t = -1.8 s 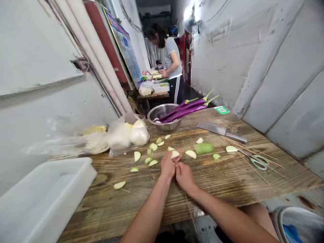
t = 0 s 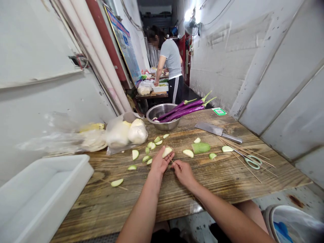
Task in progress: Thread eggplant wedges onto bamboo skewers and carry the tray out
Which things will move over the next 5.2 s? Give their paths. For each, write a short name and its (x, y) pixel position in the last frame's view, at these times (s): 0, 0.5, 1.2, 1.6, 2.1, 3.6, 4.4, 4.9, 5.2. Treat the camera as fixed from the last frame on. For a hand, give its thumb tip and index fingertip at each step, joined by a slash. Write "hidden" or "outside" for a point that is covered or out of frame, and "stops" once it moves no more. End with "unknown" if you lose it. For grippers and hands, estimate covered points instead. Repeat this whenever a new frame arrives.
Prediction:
bamboo skewer: (180, 175) (180, 169) (181, 166) (218, 169) (225, 181) (182, 176) stops
green eggplant wedge: (167, 152) (174, 154) (176, 154) (213, 151) (217, 161) (173, 164) stops
green eggplant wedge: (188, 153) (188, 153) (188, 153) (188, 153) (193, 161) (158, 146) (158, 146) (160, 147) (160, 147)
left hand: (166, 147)/(168, 147) (172, 149)/(174, 149) (174, 149)/(177, 149) (188, 155)/(187, 149) (194, 161)/(192, 159) (153, 143)/(159, 140) (154, 143)/(160, 141) (156, 143)/(161, 141) (157, 144)/(162, 142)
right hand: (174, 164)/(171, 170) (176, 159)/(173, 165) (177, 160)/(173, 164) (213, 156)/(209, 159) (219, 167)/(214, 170) (176, 168)/(174, 175) stops

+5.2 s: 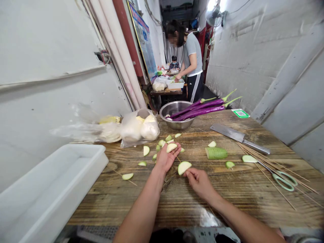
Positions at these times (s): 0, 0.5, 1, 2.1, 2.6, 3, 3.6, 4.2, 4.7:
bamboo skewer: (194, 183) (195, 183) (192, 183) (192, 183) (193, 183) (192, 182) (191, 179) (193, 169) (235, 189)
green eggplant wedge: (184, 167) (185, 166) (182, 167) (183, 166) (183, 166) (184, 165) (185, 163) (189, 158) (230, 175)
green eggplant wedge: (172, 147) (174, 148) (174, 148) (174, 148) (177, 149) (180, 151) (183, 153) (186, 150) (227, 163)
left hand: (168, 143)/(173, 142) (171, 144)/(176, 143) (171, 144)/(175, 143) (170, 142)/(177, 143) (175, 144)/(178, 145) (177, 146)/(180, 147) (181, 148)/(184, 149) (174, 144)/(181, 143) (203, 164)/(201, 154)
right hand: (187, 172)/(184, 179) (187, 172)/(184, 178) (185, 174)/(183, 181) (186, 172)/(182, 178) (186, 172)/(182, 178) (186, 171)/(182, 177) (188, 169)/(184, 175) (191, 164)/(186, 166) (238, 187)/(227, 187)

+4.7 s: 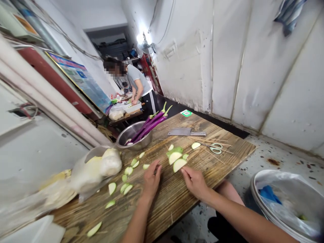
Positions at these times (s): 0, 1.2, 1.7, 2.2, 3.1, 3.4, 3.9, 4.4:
bamboo skewer: (185, 173) (211, 169) (212, 169) (187, 162) (178, 158) (178, 155) (164, 166) (156, 182)
green eggplant wedge: (179, 165) (206, 158) (205, 158) (181, 153) (172, 150) (173, 149) (156, 161) (147, 180)
green eggplant wedge: (175, 157) (202, 151) (201, 150) (177, 147) (169, 144) (169, 143) (151, 157) (140, 177)
green eggplant wedge: hidden (167, 157) (170, 159) (170, 161) (171, 160) (161, 160) (142, 161) (127, 169)
left hand: (162, 168)/(160, 161) (169, 162)/(168, 151) (171, 164)/(171, 155) (174, 165)/(170, 155) (174, 164)/(170, 156) (167, 162)/(161, 152) (143, 162)/(140, 158) (125, 165)/(126, 163)
right hand: (184, 171)/(181, 175) (208, 166)/(204, 167) (208, 165)/(205, 164) (182, 158)/(182, 162) (173, 155)/(173, 157) (173, 154)/(173, 155) (157, 165)/(159, 168) (150, 183)/(153, 190)

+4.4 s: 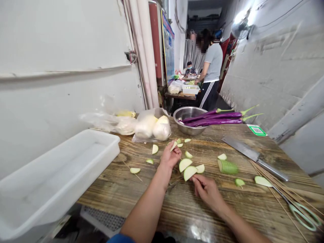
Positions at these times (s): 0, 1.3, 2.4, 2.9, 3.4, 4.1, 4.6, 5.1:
green eggplant wedge: (174, 146) (178, 148) (179, 149) (180, 148) (182, 148) stops
left hand: (174, 141)/(176, 140) (178, 144)/(181, 143) (179, 144)/(182, 143) (180, 144)/(182, 144) (181, 145)/(183, 146) (181, 147)/(183, 146) stops

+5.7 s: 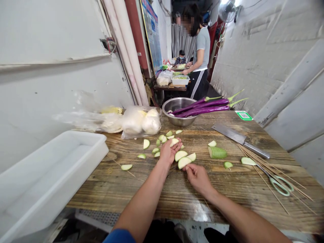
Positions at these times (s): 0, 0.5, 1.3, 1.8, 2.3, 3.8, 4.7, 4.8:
bamboo skewer: (191, 173) (192, 174) (192, 174) (192, 173) (192, 173) (217, 148) (199, 154) (199, 154)
green eggplant wedge: (184, 162) (185, 163) (185, 162) (185, 162) (186, 161) (217, 141) (196, 147) (196, 147)
green eggplant wedge: (181, 155) (181, 156) (182, 155) (182, 155) (183, 155) (217, 133) (193, 140) (193, 140)
green eggplant wedge: (174, 142) (175, 142) (177, 144) (178, 144) (179, 144) (216, 126) (191, 133) (191, 133)
green eggplant wedge: (192, 157) (192, 157) (192, 157) (192, 157) (192, 157) (191, 158) (177, 148) (178, 152)
left hand: (173, 139)/(174, 138) (174, 140)/(175, 139) (176, 142)/(177, 140) (177, 142)/(178, 141) (177, 142)/(179, 141) (196, 162)/(193, 150) (179, 145)/(177, 148) (181, 148)/(178, 148)
right hand: (186, 167)/(183, 173) (187, 168)/(183, 174) (188, 167)/(184, 173) (188, 167)/(184, 173) (188, 167)/(183, 172) (216, 145)/(211, 146) (198, 154)/(194, 155) (198, 153)/(194, 155)

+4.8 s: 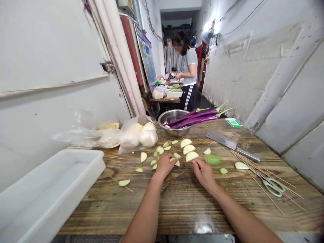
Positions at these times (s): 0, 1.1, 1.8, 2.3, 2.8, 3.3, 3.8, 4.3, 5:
bamboo skewer: (195, 163) (188, 166) (189, 165) (185, 169) (187, 167) (184, 171) (197, 159) (197, 160) (192, 165)
green eggplant wedge: (192, 156) (185, 158) (187, 160) (182, 164) (184, 162) (181, 167) (194, 153) (194, 153) (188, 160)
green eggplant wedge: (189, 149) (180, 150) (182, 148) (176, 153) (182, 155) (177, 161) (191, 146) (191, 147) (184, 154)
green eggplant wedge: (186, 142) (177, 145) (179, 142) (171, 147) (175, 145) (170, 151) (188, 140) (188, 141) (179, 148)
green eggplant wedge: (175, 162) hidden hidden hidden hidden hidden (172, 162) (175, 165) (168, 155)
left hand: (178, 158)/(175, 158) (185, 153)/(187, 153) (184, 150)/(189, 152) (175, 147)/(177, 147) (181, 149)/(184, 150) (167, 146)/(170, 146) (169, 151)/(167, 147) (177, 168)/(176, 161) (169, 151)/(169, 150)
right hand: (194, 162)/(191, 164) (187, 168)/(184, 174) (188, 166)/(186, 171) (184, 168)/(182, 174) (186, 166)/(184, 173) (183, 172)/(183, 178) (195, 158)/(192, 162) (195, 157)/(192, 162) (190, 163)/(189, 169)

